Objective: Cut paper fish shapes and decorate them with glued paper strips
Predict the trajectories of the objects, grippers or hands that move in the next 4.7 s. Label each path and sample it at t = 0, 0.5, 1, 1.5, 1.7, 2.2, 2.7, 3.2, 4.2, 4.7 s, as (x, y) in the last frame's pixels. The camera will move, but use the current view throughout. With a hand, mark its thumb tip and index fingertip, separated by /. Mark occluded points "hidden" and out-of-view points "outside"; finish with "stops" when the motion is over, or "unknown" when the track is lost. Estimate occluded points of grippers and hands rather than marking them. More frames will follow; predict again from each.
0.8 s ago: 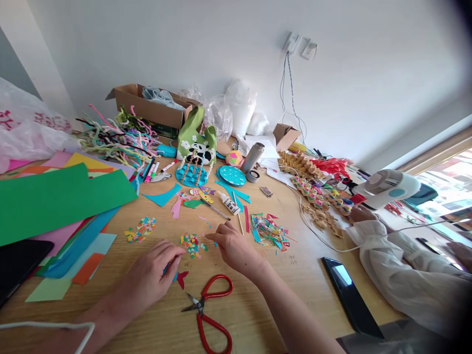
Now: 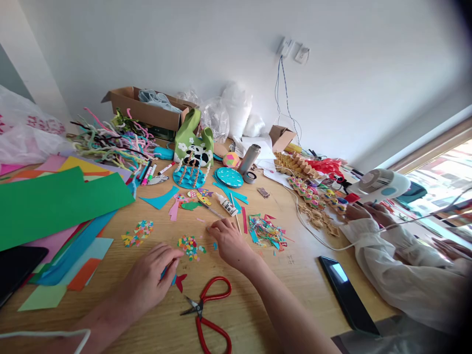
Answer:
left hand: (177, 258)/(185, 259) (176, 259)/(185, 258) (178, 259)/(186, 258) (177, 260)/(186, 258) (176, 258)/(184, 258) (176, 258)/(183, 256) (177, 258)/(183, 256) (177, 257)/(182, 254) (175, 253)/(179, 252) (173, 250)/(178, 250)
right hand: (219, 239)/(206, 232) (224, 235)/(212, 233) (228, 234)/(213, 229) (225, 241)/(210, 233) (219, 249)/(205, 236) (218, 258)/(204, 246) (231, 257)/(215, 243) (244, 280)/(224, 261) (246, 265)/(231, 250) (244, 246)/(229, 238)

